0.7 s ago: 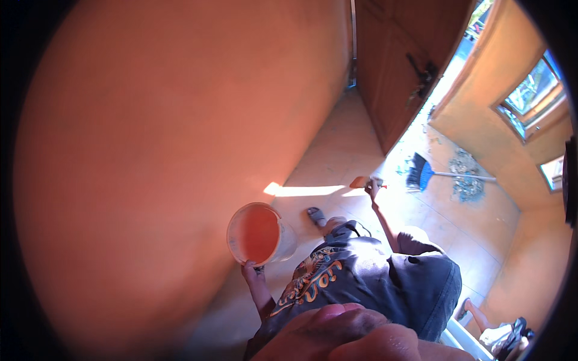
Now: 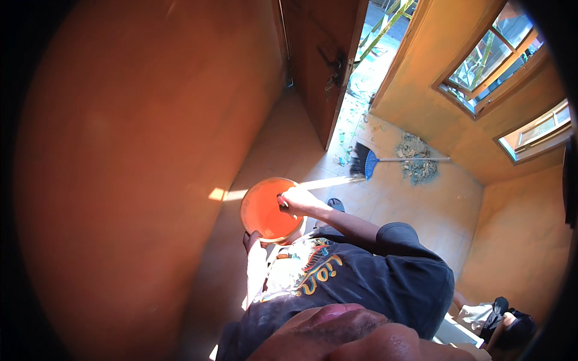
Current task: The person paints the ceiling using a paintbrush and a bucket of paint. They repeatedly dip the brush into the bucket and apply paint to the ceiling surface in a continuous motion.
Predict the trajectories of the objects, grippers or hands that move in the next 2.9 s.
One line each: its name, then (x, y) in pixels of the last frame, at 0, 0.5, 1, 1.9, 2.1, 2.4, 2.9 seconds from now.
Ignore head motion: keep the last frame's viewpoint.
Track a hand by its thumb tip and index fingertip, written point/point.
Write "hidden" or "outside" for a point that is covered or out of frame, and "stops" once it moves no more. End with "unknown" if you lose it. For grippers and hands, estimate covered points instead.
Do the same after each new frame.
white bucket of orange paint: (274, 211) (323, 176) (338, 170) (337, 167) (327, 170) (303, 181) (268, 190)
paintbrush: (283, 204) (319, 183) (331, 168) (339, 154) (332, 155) (315, 160) (283, 169)
left hand: (259, 234)/(257, 228) (303, 209)/(300, 200) (324, 208)/(324, 196) (325, 207)/(321, 193) (315, 205)/(309, 192) (288, 208)/(281, 200) (254, 217)/(249, 208)
right hand: (284, 205)/(287, 204) (317, 188)/(322, 186) (330, 173)/(336, 170) (335, 154)/(339, 154) (330, 156)/(335, 156) (316, 161)/(318, 162) (284, 171)/(285, 171)

